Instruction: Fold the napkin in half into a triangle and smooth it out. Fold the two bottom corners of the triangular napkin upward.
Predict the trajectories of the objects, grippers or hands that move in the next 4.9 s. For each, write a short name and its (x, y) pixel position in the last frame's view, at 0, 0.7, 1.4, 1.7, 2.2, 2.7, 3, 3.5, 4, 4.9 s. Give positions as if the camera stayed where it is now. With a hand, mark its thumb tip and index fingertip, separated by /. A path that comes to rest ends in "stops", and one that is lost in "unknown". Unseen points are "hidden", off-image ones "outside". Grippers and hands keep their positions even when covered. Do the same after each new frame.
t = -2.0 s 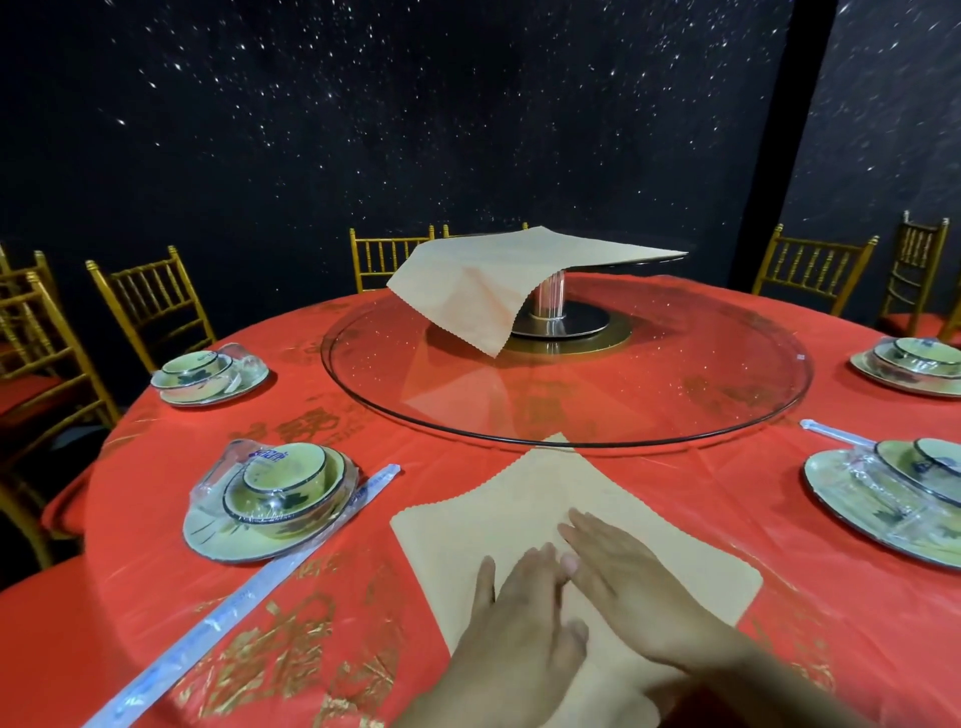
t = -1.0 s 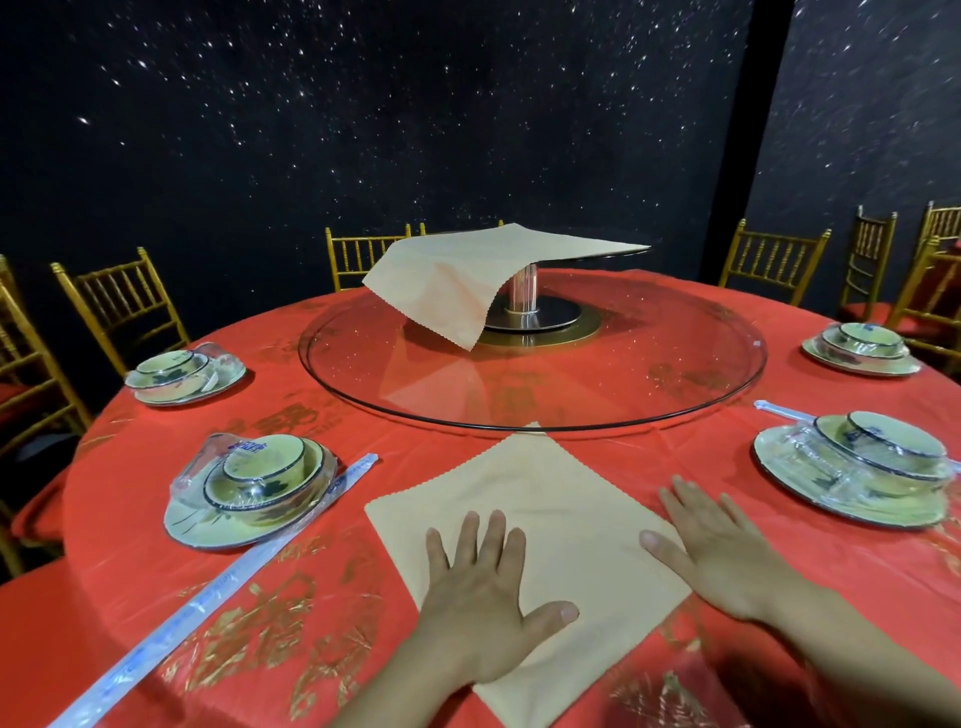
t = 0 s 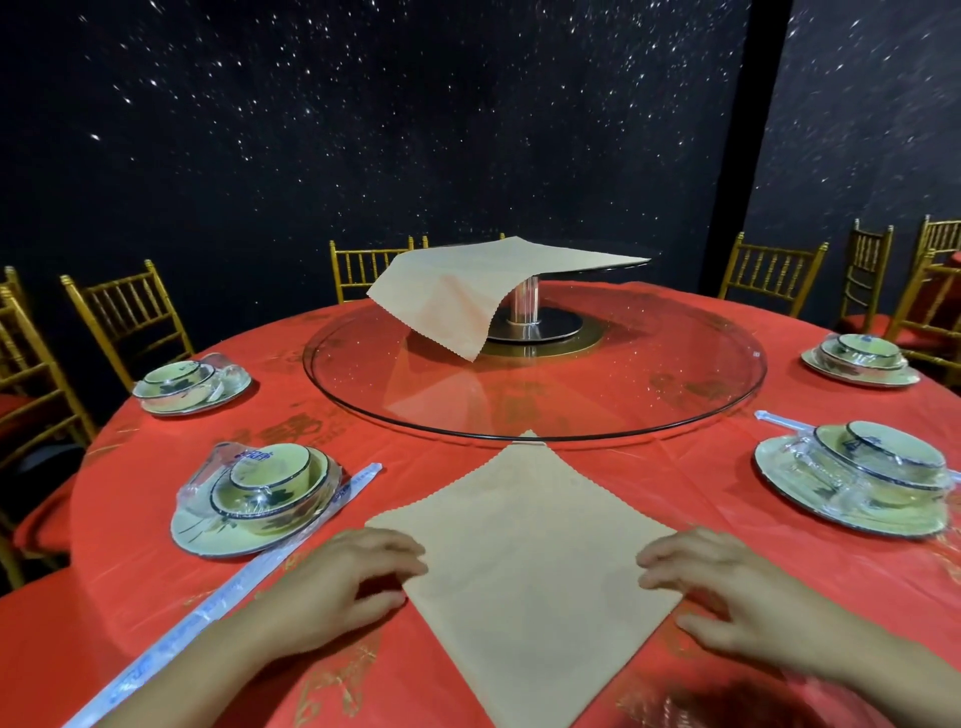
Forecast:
cream cloth napkin: (530, 567) (547, 555) (539, 545) (534, 551) (530, 557) (537, 550) (536, 551) (528, 551) (524, 550) (499, 543)
left hand: (414, 594)/(432, 563) (430, 554)/(437, 569) (504, 490)/(496, 481) (571, 547)/(539, 492) (550, 555)/(519, 486) (554, 505)/(537, 489) (574, 532)/(557, 494) (591, 557)/(588, 512) (599, 569)/(590, 516) (544, 504)/(550, 481)
right hand: (668, 625)/(633, 583) (661, 558)/(660, 577) (638, 528)/(652, 534) (606, 507)/(604, 483) (508, 497)/(501, 466) (543, 482)/(540, 443) (578, 528)/(558, 476) (652, 540)/(675, 534) (640, 559)/(631, 537) (519, 564)/(509, 611)

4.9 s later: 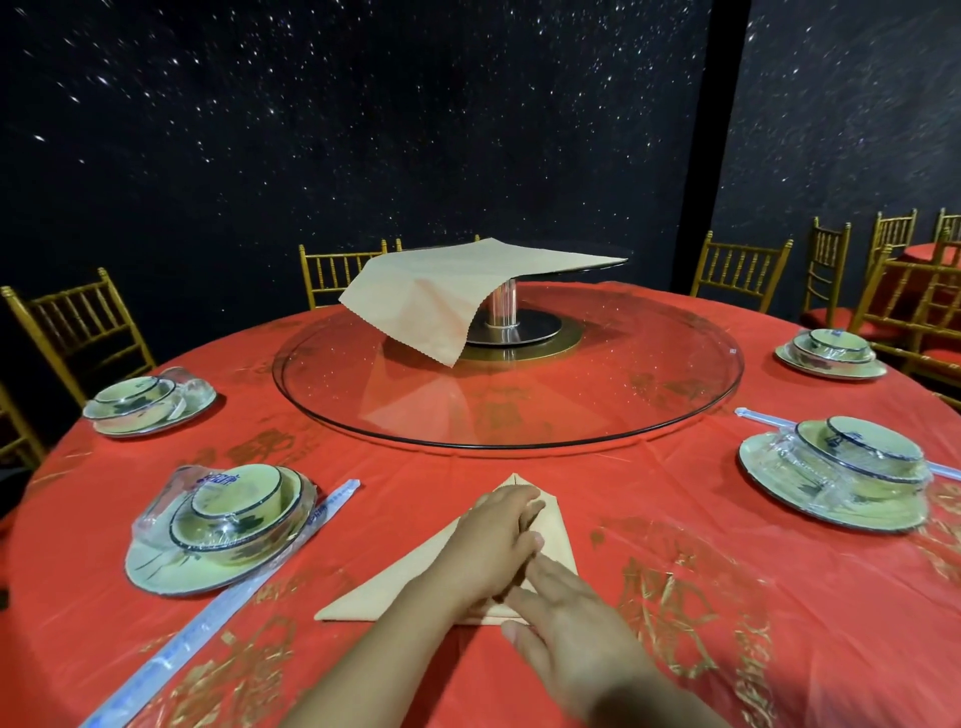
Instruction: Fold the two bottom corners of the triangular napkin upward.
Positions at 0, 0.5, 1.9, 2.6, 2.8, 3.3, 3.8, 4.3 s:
cream cloth napkin: (488, 563) (489, 563) (479, 570) (495, 562) (496, 563) (498, 551) (529, 556) (522, 559)
left hand: (533, 517)/(539, 492) (509, 557)/(515, 531) (490, 626)/(497, 573) (467, 589)/(450, 557) (460, 594)/(407, 546) (464, 527)/(456, 512) (530, 513)/(517, 522) (489, 605)/(487, 605)
right hand: (511, 585)/(501, 633) (536, 579)/(516, 500) (528, 600)/(528, 514) (521, 661)/(475, 578) (519, 673)/(474, 585) (502, 643)/(474, 601) (513, 571)/(534, 546) (536, 579)/(531, 554)

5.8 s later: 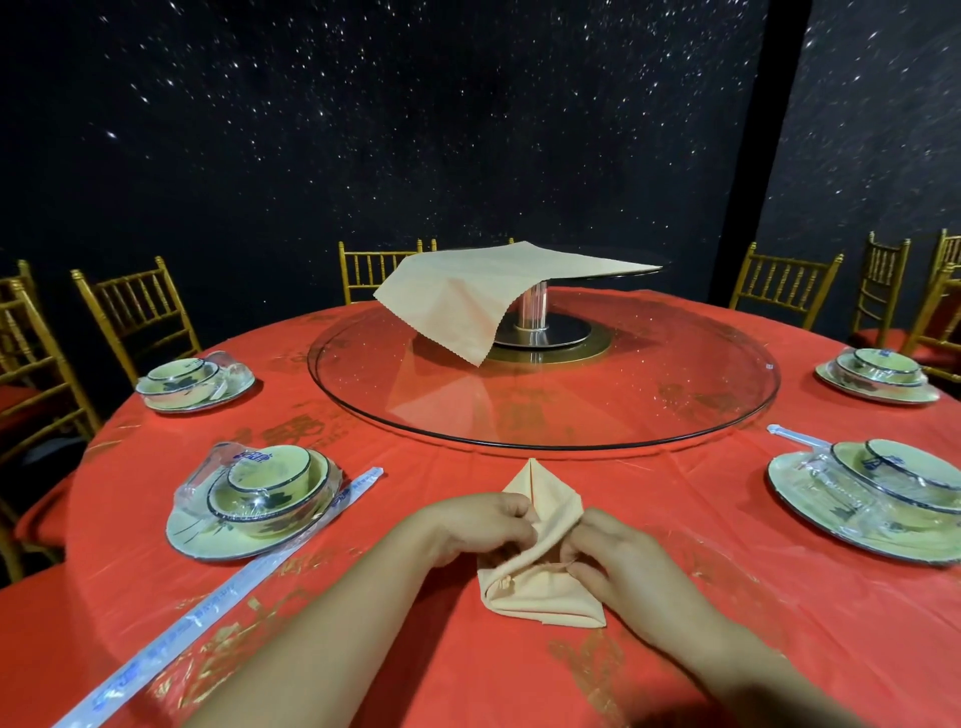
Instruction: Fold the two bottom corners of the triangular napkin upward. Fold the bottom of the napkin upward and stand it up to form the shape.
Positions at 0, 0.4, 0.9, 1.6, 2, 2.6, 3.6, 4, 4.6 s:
cream cloth napkin: (541, 552) (544, 544) (545, 547) (551, 549) (544, 548) (541, 547) (540, 543) (559, 515) (562, 500)
left hand: (533, 540)/(537, 539) (544, 536)/(540, 551) (570, 618)/(567, 600) (573, 612)/(560, 599) (557, 585)/(540, 575) (510, 596)/(497, 578) (497, 582)/(491, 563) (538, 550)/(534, 554) (542, 543)/(520, 522)
right hand: (574, 564)/(566, 565) (576, 568)/(565, 570) (567, 528)/(555, 529) (563, 530)/(554, 534) (562, 612)/(568, 607) (543, 642)/(559, 608) (508, 658)/(558, 621) (586, 534)/(568, 544) (607, 547)/(611, 556)

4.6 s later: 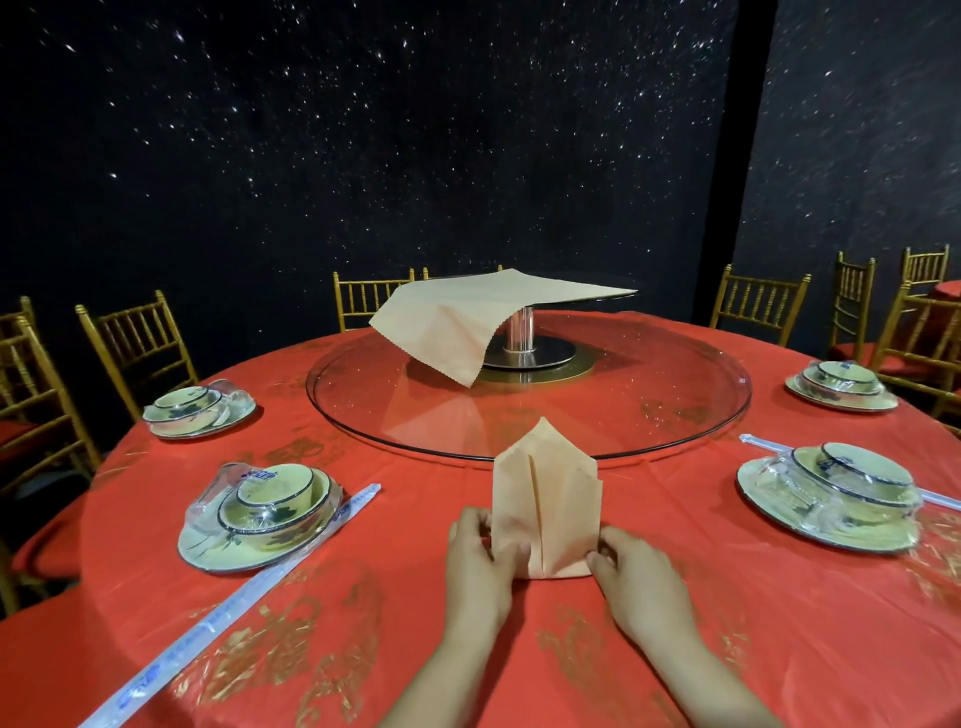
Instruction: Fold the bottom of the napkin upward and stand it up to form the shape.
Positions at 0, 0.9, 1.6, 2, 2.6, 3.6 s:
cream cloth napkin: (545, 504) (543, 505) (546, 505) (551, 499) (646, 390) (677, 356)
left hand: (528, 544)/(507, 524) (483, 522)/(509, 533) (487, 519)/(495, 543) (493, 511)/(512, 532) (596, 407)/(616, 416) (666, 383)/(653, 380)
right hand: (588, 546)/(591, 555) (606, 503)/(581, 529) (611, 508)/(588, 522) (616, 501)/(593, 514) (695, 392)/(678, 404) (713, 356)/(694, 370)

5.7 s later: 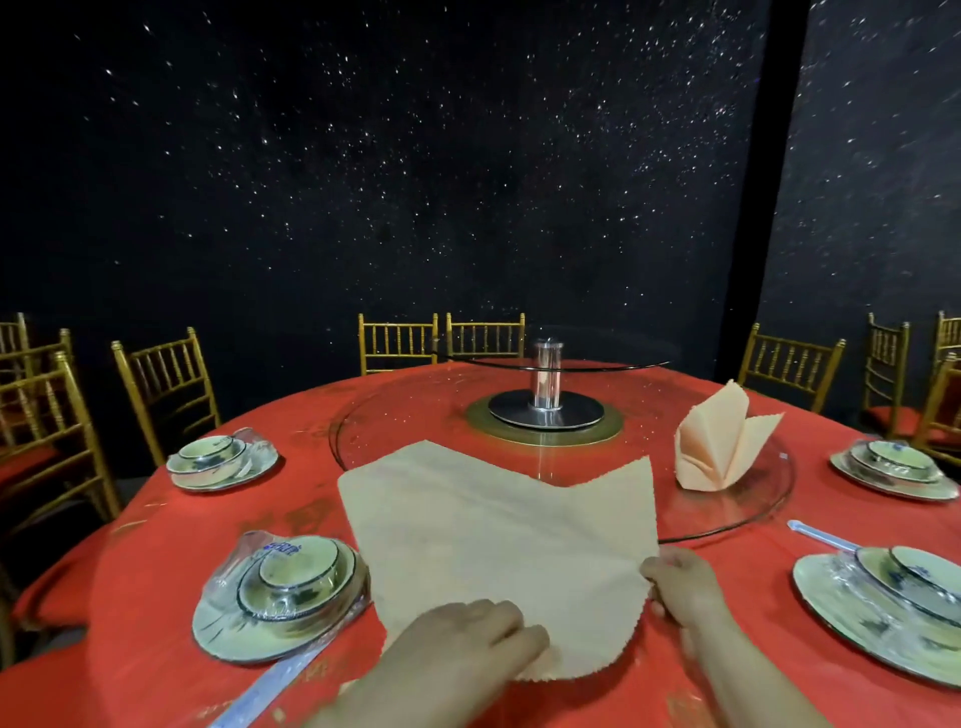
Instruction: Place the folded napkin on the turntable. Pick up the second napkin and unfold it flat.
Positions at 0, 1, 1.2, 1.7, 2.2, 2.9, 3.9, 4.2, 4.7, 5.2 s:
cream cloth napkin: (503, 555) (618, 580) (603, 577) (541, 638) (514, 625) (515, 589) (520, 559) (528, 547) (619, 573) (575, 610)
left hand: (484, 674)/(518, 646) (542, 629)/(529, 546) (466, 571)/(477, 561) (364, 673)/(351, 663) (444, 511)/(437, 513) (467, 480)/(458, 471) (479, 380)/(481, 392) (456, 438)/(444, 445) (468, 486)/(452, 508) (409, 584)/(380, 602)
right hand: (638, 573)/(640, 573) (640, 605)/(635, 628) (713, 598)/(687, 607) (700, 616)/(689, 630) (505, 503)/(517, 508) (485, 476)/(489, 477) (516, 377)/(509, 386) (584, 314)/(579, 325) (665, 296)/(658, 298) (630, 404)/(626, 415)

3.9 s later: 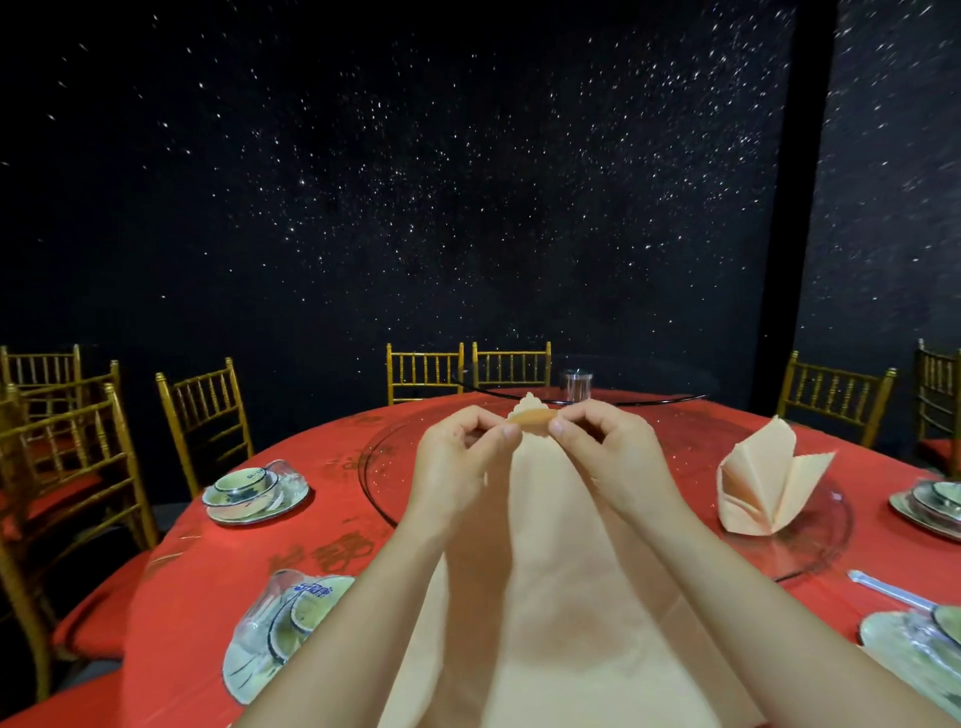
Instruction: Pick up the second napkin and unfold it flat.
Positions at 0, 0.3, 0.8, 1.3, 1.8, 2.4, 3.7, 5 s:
cream cloth napkin: (556, 608) (571, 617) (683, 660) (617, 669) (708, 506) (588, 658) (564, 726) outside
left hand: (515, 422)/(518, 435) (495, 486)/(482, 493) (507, 537)/(491, 561) (441, 634)/(412, 654) (489, 482)/(474, 514) (385, 615)/(352, 647) outside/(549, 694) outside/(410, 709)
right hand: (554, 419)/(546, 429) (627, 359)/(621, 370) (709, 337)/(701, 338) (671, 445)/(667, 456) (843, 256)/(829, 256) (631, 429)/(632, 434) outside/(693, 687) outside/(705, 684)

